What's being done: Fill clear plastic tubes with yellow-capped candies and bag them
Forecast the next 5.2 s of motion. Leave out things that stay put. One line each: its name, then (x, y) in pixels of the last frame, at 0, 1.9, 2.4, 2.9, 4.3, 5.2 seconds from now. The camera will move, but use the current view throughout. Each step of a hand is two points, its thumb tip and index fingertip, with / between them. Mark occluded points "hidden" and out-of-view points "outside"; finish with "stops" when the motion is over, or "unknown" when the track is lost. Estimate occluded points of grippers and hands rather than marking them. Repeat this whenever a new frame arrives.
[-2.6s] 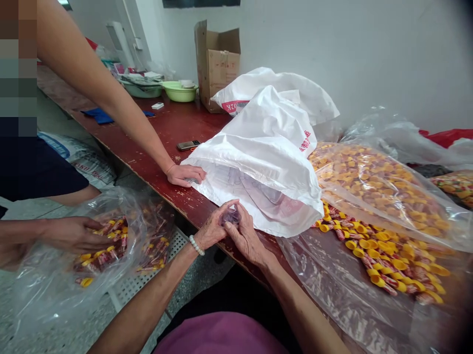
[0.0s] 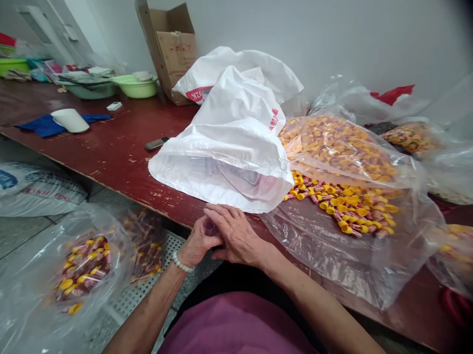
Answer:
bunch of clear plastic candy tubes: (211, 227) hidden hidden (214, 269) (250, 231) (255, 230)

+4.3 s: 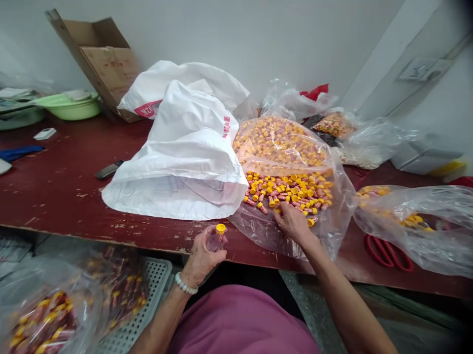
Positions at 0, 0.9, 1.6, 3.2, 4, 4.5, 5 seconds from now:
bunch of clear plastic candy tubes: (216, 239) (219, 237) (229, 243) (224, 236) (7, 326) hidden hidden
left hand: (227, 251)/(226, 234) (229, 250)/(226, 230) (235, 256)/(237, 239) (236, 249)/(235, 233) (59, 307)/(45, 304) unknown
right hand: (275, 212)/(275, 211) (236, 236)/(231, 228) (229, 234)/(230, 231) (231, 246)/(225, 234) (195, 265)/(188, 255) (198, 206)/(190, 203) (192, 188)/(192, 182)

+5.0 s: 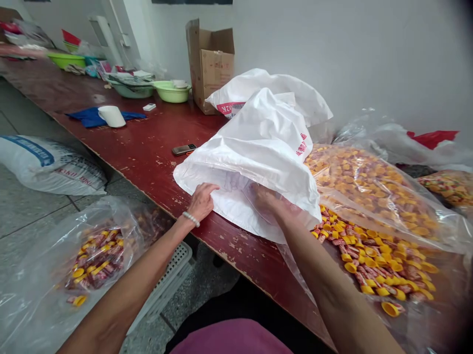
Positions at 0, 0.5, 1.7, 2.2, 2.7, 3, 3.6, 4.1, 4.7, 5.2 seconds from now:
bunch of clear plastic candy tubes: hidden hidden (245, 195) (248, 203) (245, 209) (241, 218) (245, 216) (254, 221) (246, 212) (250, 216)
left hand: (208, 197)/(218, 189) (214, 196)/(221, 190) (245, 201)/(247, 190) (251, 215)/(250, 194) (244, 220)/(243, 196) (230, 222)/(238, 219) (245, 230)/(246, 222) (256, 226)/(258, 226) (250, 221)/(248, 203) (258, 223)/(253, 204)
right hand: (250, 194)/(252, 187) (258, 205)/(251, 201) (248, 193)/(248, 183) (248, 205)/(249, 194) (245, 206)/(246, 198) (241, 211)/(244, 202) (249, 200)/(253, 198) (247, 221)/(248, 211) (255, 210)/(256, 204) (241, 226)/(257, 202)

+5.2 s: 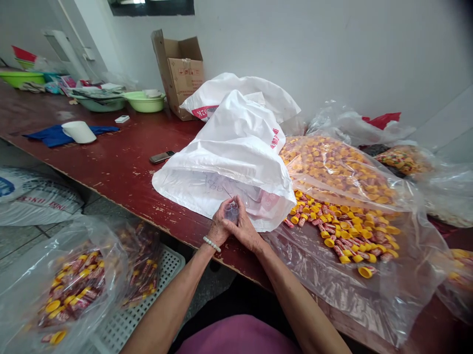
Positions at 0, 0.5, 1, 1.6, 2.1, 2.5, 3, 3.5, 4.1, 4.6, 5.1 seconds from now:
bunch of clear plastic candy tubes: (231, 211) (218, 206) (226, 214) (244, 233) (267, 256) (268, 253) (272, 256) (271, 252) (273, 254) (273, 250) (278, 259)
left hand: (240, 216)/(234, 200) (231, 211)/(225, 199) (236, 220)/(230, 204) (260, 243)/(252, 224) (274, 265)/(278, 248) (279, 268)/(279, 247) (284, 273)/(277, 249) (279, 267)/(277, 245) (282, 269)/(280, 250) (284, 267)/(276, 245) (283, 270)/(284, 251)
right hand: (222, 221)/(237, 197) (243, 199)/(244, 192) (235, 217)/(236, 210) (343, 253)/(344, 252) (305, 259)/(295, 249) (302, 260)/(294, 245) (267, 283)/(278, 251) (327, 238)/(333, 238) (301, 263)/(293, 245) (274, 276)/(281, 243) (329, 248)/(323, 244)

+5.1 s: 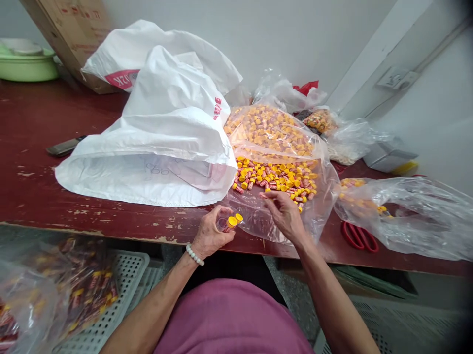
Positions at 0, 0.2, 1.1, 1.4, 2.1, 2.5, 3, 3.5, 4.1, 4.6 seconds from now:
bunch of clear plastic candy tubes: (228, 222) (231, 224) (228, 221) (232, 222) (240, 226) (237, 224) (230, 220) (234, 222) (212, 223) (91, 283)
left hand: (233, 230)/(232, 214) (233, 232)/(235, 216) (235, 232)/(231, 216) (238, 232)/(235, 216) (240, 236)/(243, 223) (242, 237)/(239, 224) (236, 234)/(233, 220) (236, 236)/(236, 223) (231, 241)/(230, 229) unknown
right hand: (266, 200)/(263, 198) (245, 213)/(238, 211) (258, 211)/(250, 204) (295, 205)/(298, 201) (250, 223)/(239, 215) (257, 223)/(239, 212) (266, 194)/(265, 190) (248, 222)/(236, 213) (213, 255)/(213, 214) (121, 308)/(92, 272)

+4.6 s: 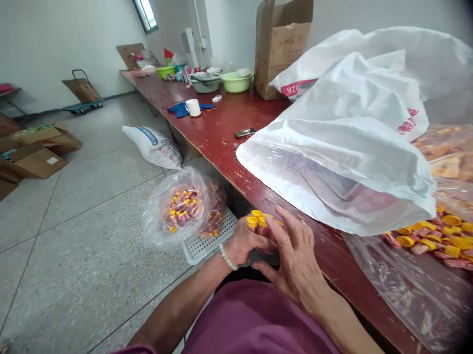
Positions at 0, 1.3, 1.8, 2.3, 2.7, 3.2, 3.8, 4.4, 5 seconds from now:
bunch of clear plastic candy tubes: (260, 223) (217, 230) (182, 212) (178, 202) hidden hidden hidden hidden hidden
right hand: (262, 253)/(270, 219) (221, 236)/(219, 228) (245, 238)/(243, 232) (250, 246)/(248, 241) (293, 247)/(293, 239) (328, 188)/(322, 180) (308, 177)/(298, 164) (320, 181)/(320, 174) (307, 190)/(314, 179)

